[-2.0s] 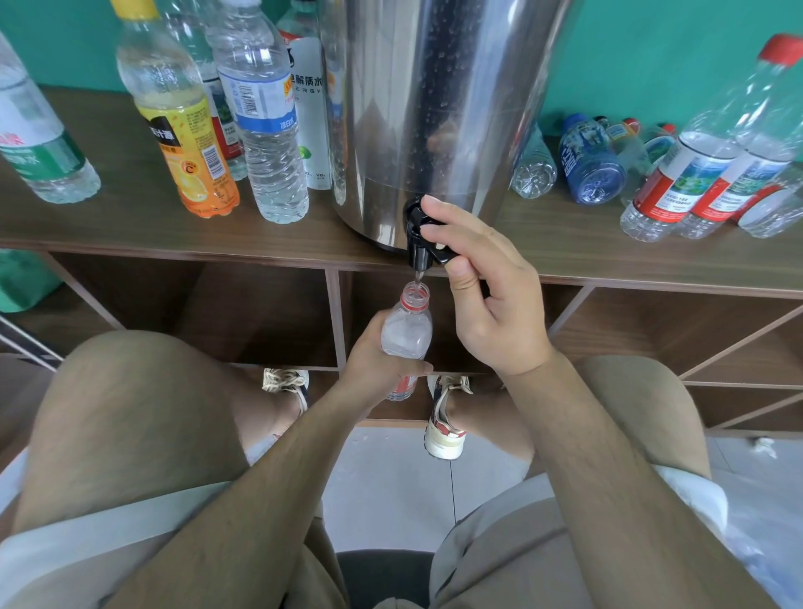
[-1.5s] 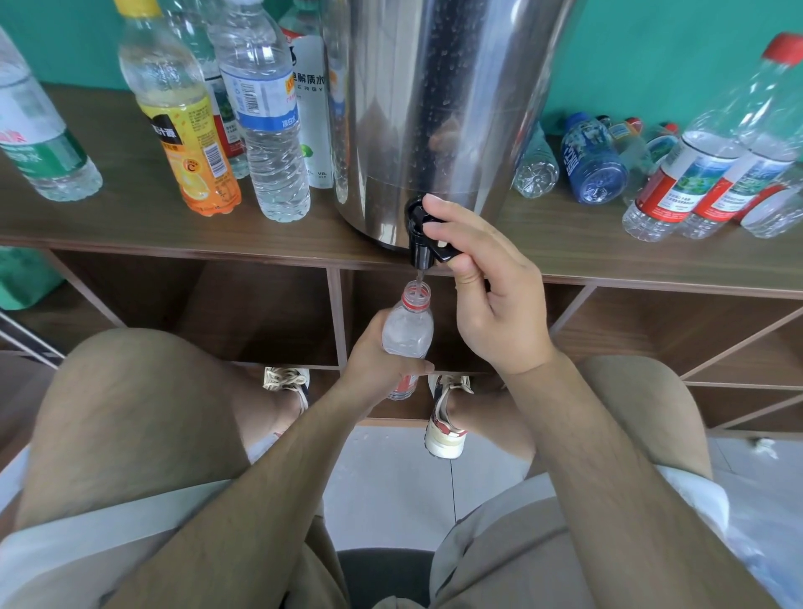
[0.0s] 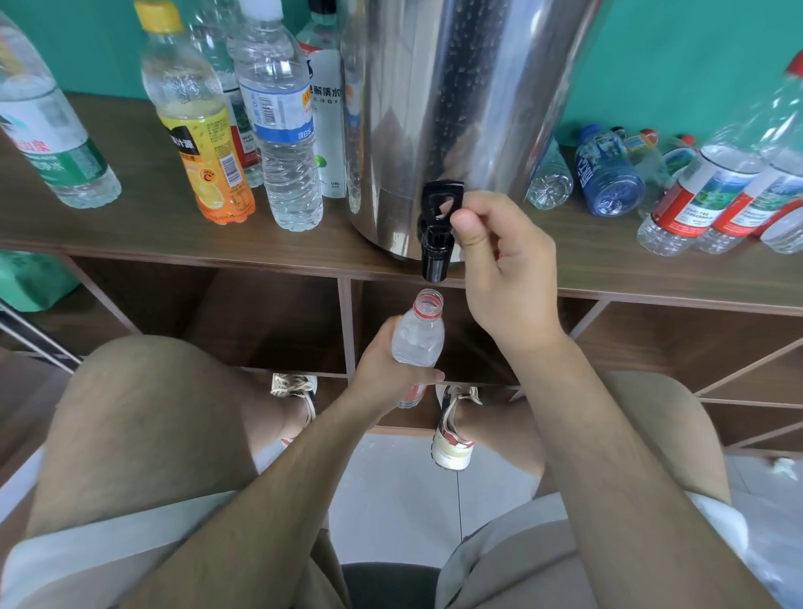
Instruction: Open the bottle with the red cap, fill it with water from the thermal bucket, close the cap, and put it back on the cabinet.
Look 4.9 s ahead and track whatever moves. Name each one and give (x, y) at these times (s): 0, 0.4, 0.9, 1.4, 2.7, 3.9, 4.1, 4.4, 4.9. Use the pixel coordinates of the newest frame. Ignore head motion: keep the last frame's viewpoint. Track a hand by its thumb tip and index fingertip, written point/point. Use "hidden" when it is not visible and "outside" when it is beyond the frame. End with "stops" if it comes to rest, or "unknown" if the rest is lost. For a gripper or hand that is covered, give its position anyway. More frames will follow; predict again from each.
clear bottle with red and white label: (417, 345) (417, 343) (418, 343) (423, 349) (422, 347) (376, 298) (285, 232) (98, 123) (51, 46)
red bottle cap: hidden (507, 261) (511, 261) (456, 306) (473, 301) (408, 231) (294, 146) outside outside
left hand: (443, 375)/(417, 324) (448, 373)/(419, 322) (447, 374)/(421, 322) (444, 388)/(426, 337) (429, 382)/(425, 333) (407, 338)/(377, 277) (341, 271)/(257, 207) (187, 167)/(60, 147) (141, 130)/(82, 99)
right hand: (465, 212)/(454, 215) (519, 240)/(519, 230) (494, 265)/(505, 247) (448, 328)/(450, 298) (447, 295)/(481, 316) (365, 268)/(408, 251) (252, 179)/(274, 167) (17, 2)/(90, 29) outside

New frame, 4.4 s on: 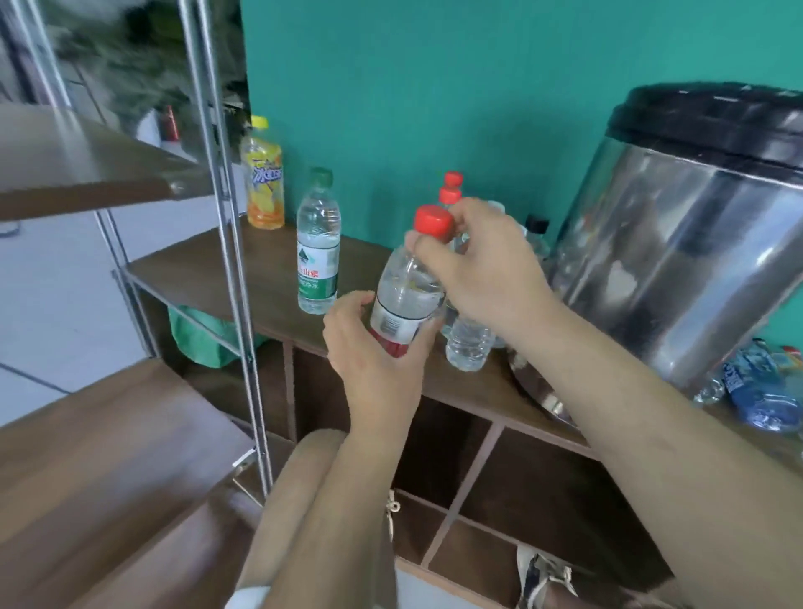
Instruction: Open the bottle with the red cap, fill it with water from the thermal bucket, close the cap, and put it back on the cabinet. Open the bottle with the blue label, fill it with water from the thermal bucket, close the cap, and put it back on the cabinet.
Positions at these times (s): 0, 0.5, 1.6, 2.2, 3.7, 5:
clear bottle with red and white label: (406, 293) (366, 230) (386, 249) stops
red bottle cap: (434, 222) (374, 158) (395, 182) stops
clear bottle with blue label: (710, 389) (710, 389) (710, 389) (710, 389) (676, 553) outside
left hand: (439, 324)/(371, 298) (390, 281)/(357, 255) (508, 236)/(507, 202) outside (682, 587)/(631, 521) outside/(566, 575)
right hand: (409, 234)/(432, 247) (366, 174)/(389, 186) (527, 246)/(510, 216) outside outside/(682, 573) outside

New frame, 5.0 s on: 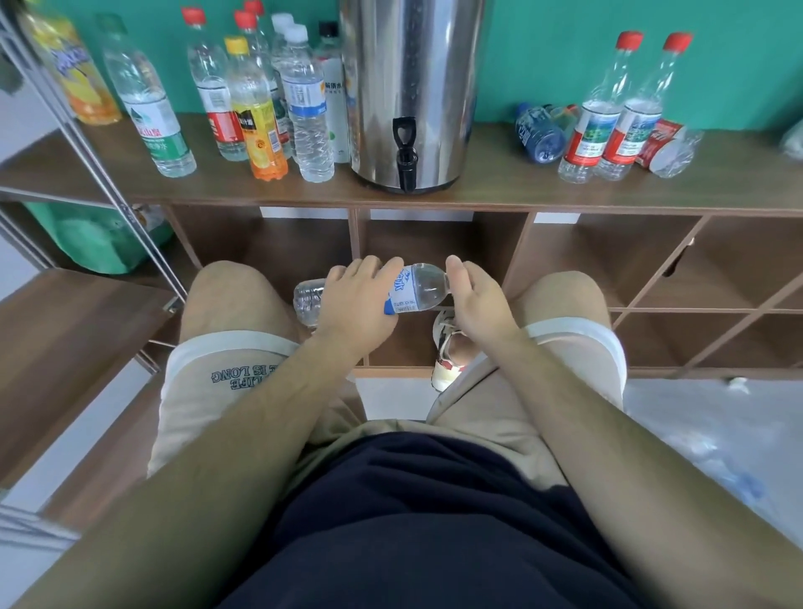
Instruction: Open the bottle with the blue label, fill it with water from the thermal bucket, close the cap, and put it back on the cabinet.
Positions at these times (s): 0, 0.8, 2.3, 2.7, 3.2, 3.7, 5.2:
clear bottle with blue label: (374, 294) (386, 277) (405, 245) stops
black tap lever of the thermal bucket: (404, 132) (404, 132) (404, 137) (402, 153) (417, 157) stops
left hand: (394, 308)/(391, 261) (416, 295)/(395, 258) (425, 267)/(403, 227) (425, 265)/(403, 220) (425, 267)/(403, 228) stops
right hand: (451, 257)/(444, 290) (443, 248)/(449, 235) (409, 143)/(398, 135) (421, 170)/(406, 157) (428, 169)/(422, 163) (440, 183)/(421, 159) (439, 187)/(420, 161)

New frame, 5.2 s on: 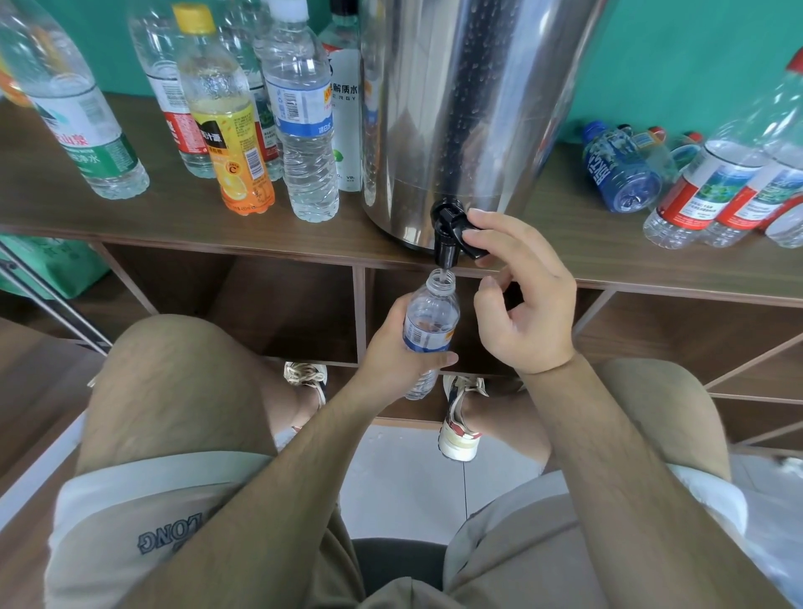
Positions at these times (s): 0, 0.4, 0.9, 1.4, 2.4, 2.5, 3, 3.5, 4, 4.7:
right hand: (498, 275)/(472, 233) (499, 272)/(471, 233) (473, 250)/(469, 233) (493, 247)/(471, 235) stops

